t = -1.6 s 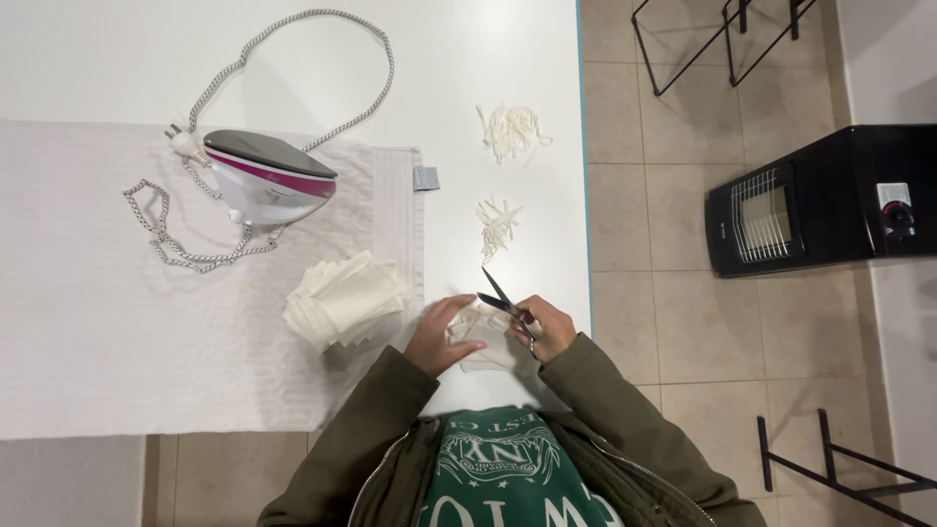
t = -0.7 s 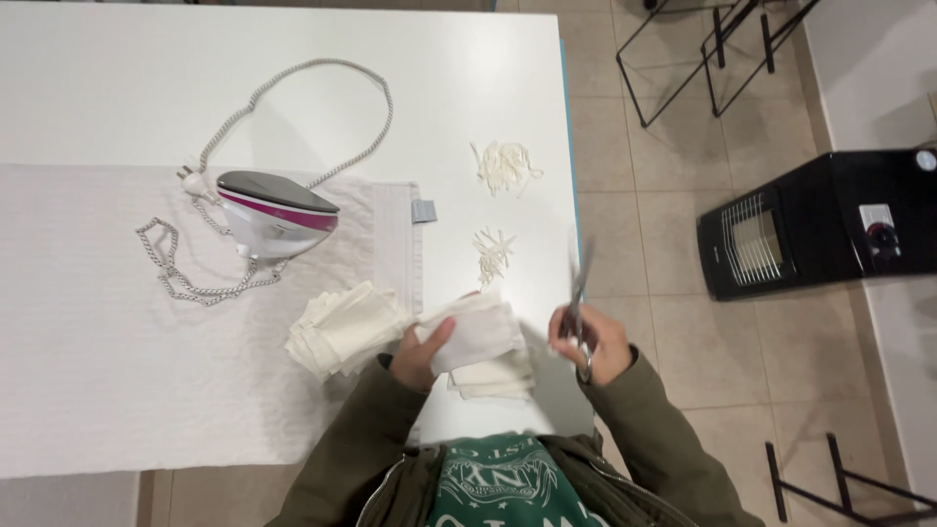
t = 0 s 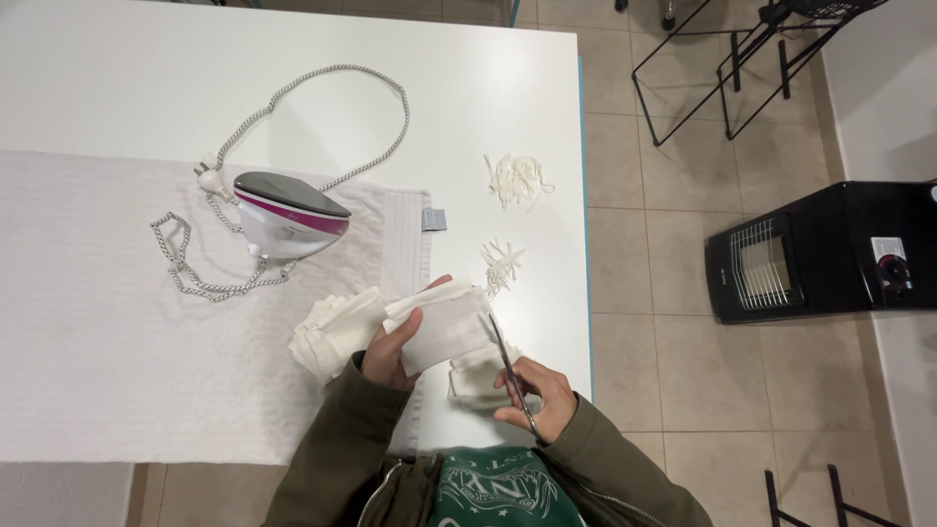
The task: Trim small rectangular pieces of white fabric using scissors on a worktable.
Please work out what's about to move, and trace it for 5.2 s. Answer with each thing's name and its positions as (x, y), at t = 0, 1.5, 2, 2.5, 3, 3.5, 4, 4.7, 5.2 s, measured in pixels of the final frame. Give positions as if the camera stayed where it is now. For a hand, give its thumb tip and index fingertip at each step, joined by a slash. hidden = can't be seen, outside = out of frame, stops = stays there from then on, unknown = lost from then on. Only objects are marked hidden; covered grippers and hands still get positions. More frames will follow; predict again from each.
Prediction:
metal scissors: (509, 369) (517, 362) (515, 356) (539, 306) (548, 301) (506, 364) (506, 341) (538, 281) (458, 314)
white fabric rectangle: (441, 325) (458, 330) (465, 332) (465, 316) (455, 316) (454, 312) (460, 318) (465, 316) (478, 307)
left hand: (419, 311)/(447, 285) (437, 314)/(466, 290) (448, 319)/(474, 292) (452, 309)/(471, 278) (442, 310)/(454, 269) (445, 306)/(451, 262) (451, 313)/(460, 269) (458, 313)/(466, 270) (437, 317)/(463, 327)
right hand: (493, 419)/(501, 389) (499, 408)/(511, 388) (496, 396)/(512, 387) (512, 334)/(511, 323) (514, 324)/(531, 313) (508, 410)/(492, 392) (490, 382)/(495, 366) (497, 312)/(514, 297) (450, 345)/(459, 327)

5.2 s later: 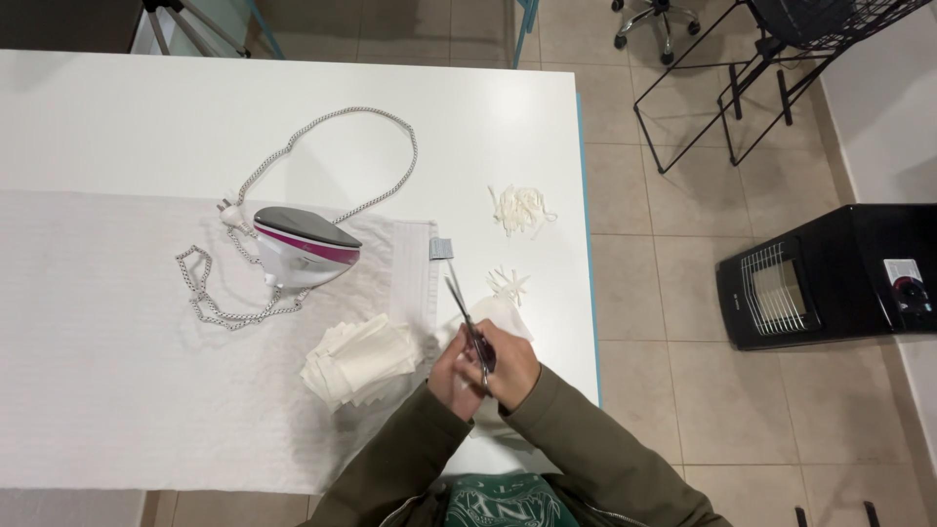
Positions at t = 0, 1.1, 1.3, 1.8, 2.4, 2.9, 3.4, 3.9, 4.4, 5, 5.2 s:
metal scissors: (471, 328) (520, 376) (521, 372) (523, 373) (525, 357) (561, 343) (515, 350) (544, 361) (565, 335) (533, 406) (523, 396)
white fabric rectangle: (490, 322) (453, 331) (454, 331) (457, 330) (477, 332) (381, 327) (360, 349) stops
white fabric rectangle: (493, 399) (493, 399) (493, 399) (493, 399) (493, 399) (493, 399) (493, 399) (487, 400) (482, 370) (449, 350) (450, 353)
left hand: (451, 334)/(477, 343) (448, 333)/(460, 313) (446, 335)/(459, 316) (450, 333)/(462, 311) (469, 333)/(480, 314) (381, 338)/(372, 321) (362, 358)/(331, 345) (470, 431)/(490, 395) (451, 360)/(479, 356) (426, 343)/(450, 318) (429, 349)/(451, 322)
right hand: (464, 358)/(472, 341) (501, 420)/(512, 397) (504, 417)/(519, 403) (510, 418)/(526, 413) (508, 396)/(523, 392) (542, 366)/(554, 357) (515, 381)/(521, 362) (509, 397)/(525, 379) (516, 375)/(536, 360) (529, 453)/(518, 420) (514, 447)/(509, 415)

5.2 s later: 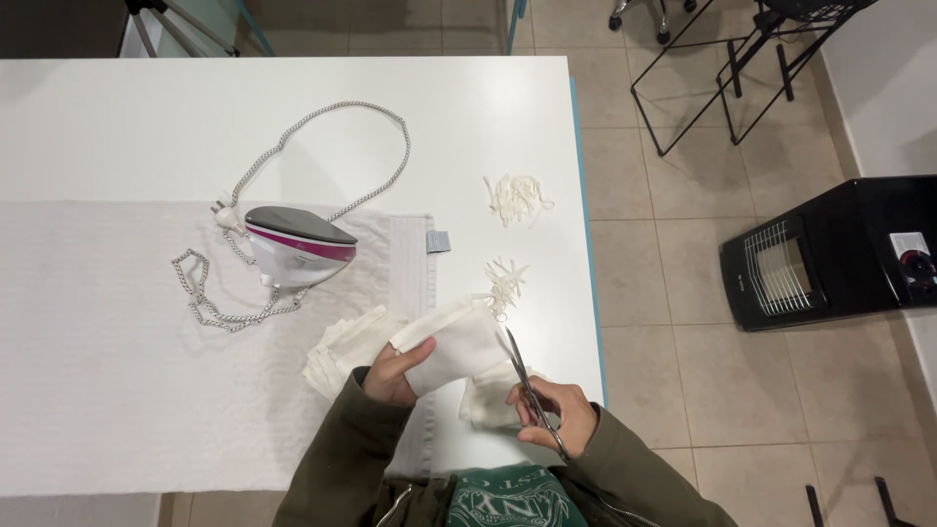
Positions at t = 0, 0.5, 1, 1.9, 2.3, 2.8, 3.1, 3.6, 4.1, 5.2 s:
metal scissors: (527, 386) (519, 387) (517, 384) (525, 383) (524, 374) (523, 352) (537, 317) (463, 320) (529, 388) (520, 372)
white fabric rectangle: (451, 346) (439, 344) (439, 342) (456, 339) (464, 349) (473, 331) (474, 340) (487, 314) (443, 329) (445, 332)
left hand: (430, 342)/(452, 315) (417, 343)/(442, 317) (416, 339)/(441, 315) (428, 327)/(455, 309) (440, 336)/(464, 319) (448, 321)/(462, 312) (454, 327)/(463, 322) (445, 322)/(480, 328) (419, 315)/(444, 303) (419, 316)/(453, 307)
right hand: (519, 437)/(513, 406) (509, 444)/(507, 408) (509, 440)/(513, 412) (515, 432)/(528, 420) (511, 422)/(519, 404) (509, 383)/(524, 383) (509, 347)/(520, 339) (457, 348)/(468, 339) (519, 438)/(520, 407) (508, 420)/(524, 408)

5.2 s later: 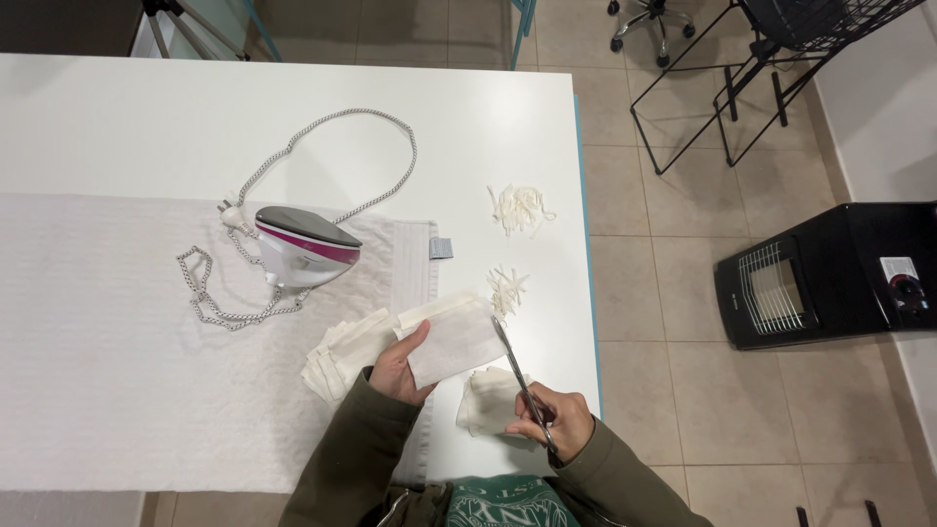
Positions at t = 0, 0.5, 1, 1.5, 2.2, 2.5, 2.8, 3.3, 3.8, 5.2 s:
metal scissors: (521, 381) (524, 380) (526, 363) (559, 351) (543, 355) (561, 335) (562, 341) (521, 405) (522, 406) (519, 395)
white fabric rectangle: (449, 338) (459, 338) (478, 337) (377, 333) (358, 354) stops
white fabric rectangle: (489, 401) (489, 401) (489, 401) (489, 401) (492, 397) (493, 405) (474, 369) (450, 359) (441, 356) (454, 358)
left hand: (423, 321)/(456, 313) (433, 322)/(466, 315) (449, 326)/(479, 325) (384, 345)/(385, 335) (470, 398)/(466, 350) (474, 412)/(494, 383) (446, 358)/(470, 340) (424, 349)/(446, 336) (416, 347)/(442, 332) (425, 348)/(450, 335)
right hand: (509, 428)/(524, 417) (509, 428)/(522, 412) (509, 402)/(525, 399) (538, 375)/(555, 368) (514, 394)/(531, 381) (518, 372)/(537, 359) (547, 389)/(537, 357) (511, 464)/(509, 428) (508, 461)/(507, 423) (512, 454)/(520, 432)

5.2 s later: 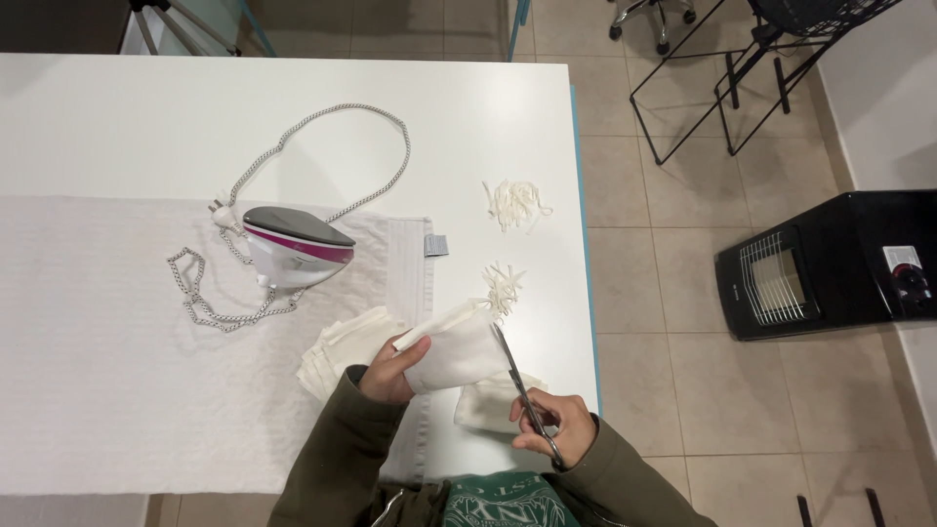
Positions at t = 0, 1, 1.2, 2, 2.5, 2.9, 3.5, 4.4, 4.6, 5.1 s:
metal scissors: (520, 385) (517, 358) (510, 346) (448, 335) (517, 389) (513, 382) (511, 374) (518, 376) (519, 377) (518, 368)
white fabric rectangle: (452, 348) (464, 328) (456, 320) (463, 323) (428, 336) (436, 342) (438, 341) (450, 348) (453, 350) (462, 345)
left hand: (424, 340)/(449, 326) (436, 317)/(458, 308) (435, 309)/(448, 301) (430, 334)/(454, 335) (420, 332)/(438, 306) (432, 338)/(447, 311) (435, 339)/(451, 312) (446, 346)/(457, 319) (450, 350)/(461, 321) (459, 346)/(464, 319)
right hand: (513, 445)/(521, 422) (499, 395)/(513, 389) (496, 377)/(509, 376) (447, 366)/(454, 345) (511, 444)/(507, 408) (499, 431)/(502, 398) (500, 426)/(506, 403) (508, 426)/(516, 411) (507, 424)/(514, 407) (505, 411)/(520, 407)

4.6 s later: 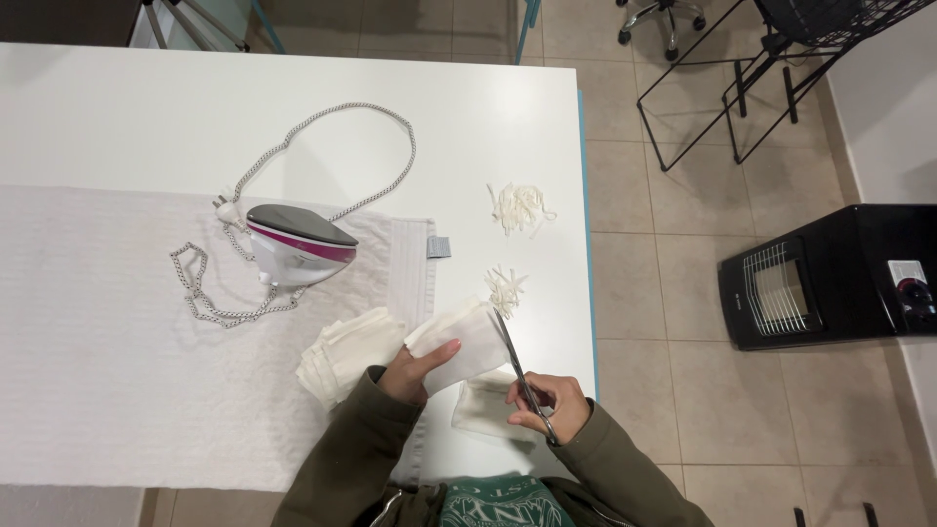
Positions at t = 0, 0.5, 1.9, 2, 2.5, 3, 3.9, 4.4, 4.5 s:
metal scissors: (521, 375) (520, 367) (521, 364) (520, 367) (529, 373) (577, 331) (523, 401) stops
white fabric rectangle: (457, 346) (465, 342) (354, 347) stops
white fabric rectangle: (486, 405) (486, 405) (499, 389) (499, 391) (492, 398) (493, 391) (441, 361) stops
left hand: (454, 346)/(465, 317) (463, 342)/(468, 315) (478, 399)/(470, 355) (486, 407)/(482, 360) (485, 424)/(493, 372) (470, 382)/(495, 360) (413, 355)/(440, 332) stops
right hand: (508, 421)/(516, 405) (506, 409)/(521, 405) (522, 391)/(529, 370) (519, 396)/(526, 374) (508, 413)/(521, 395) (531, 370)/(546, 353) (515, 457)/(513, 421) (517, 447)/(524, 427) (517, 447)/(525, 429)

